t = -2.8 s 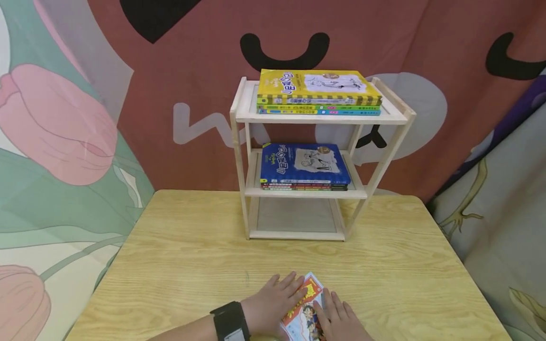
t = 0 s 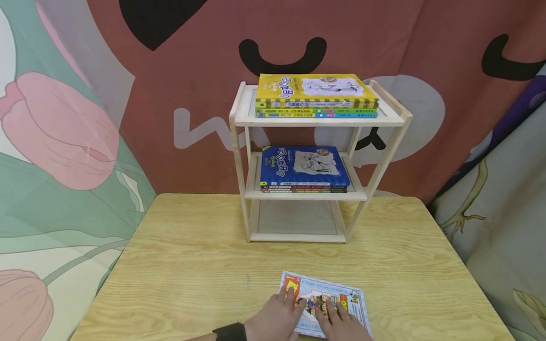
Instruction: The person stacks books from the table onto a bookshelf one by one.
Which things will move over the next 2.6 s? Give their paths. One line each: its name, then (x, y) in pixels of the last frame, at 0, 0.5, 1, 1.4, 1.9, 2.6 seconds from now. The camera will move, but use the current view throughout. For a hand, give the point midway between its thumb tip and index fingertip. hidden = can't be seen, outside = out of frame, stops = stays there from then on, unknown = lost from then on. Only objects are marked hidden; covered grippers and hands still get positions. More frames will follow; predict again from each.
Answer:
light blue cartoon book with red title: (322, 307) (317, 301) (309, 294) (308, 291) (315, 250) (330, 178)
left hand: (304, 318) (301, 311) (287, 299) (284, 294) (292, 260) (303, 204)
right hand: (316, 331) (313, 324) (327, 313) (338, 300) (347, 259) (370, 196)

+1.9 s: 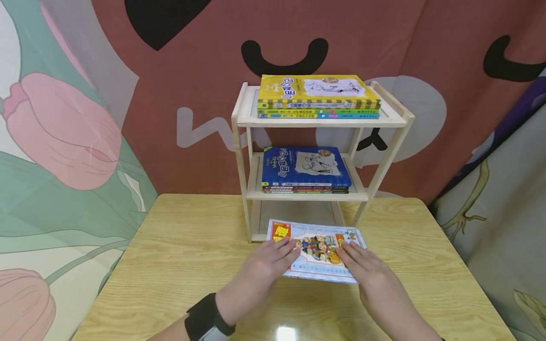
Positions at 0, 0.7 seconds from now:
light blue cartoon book with red title: (317, 250) (332, 179)
left hand: (294, 260) (306, 204)
right hand: (349, 259) (372, 196)

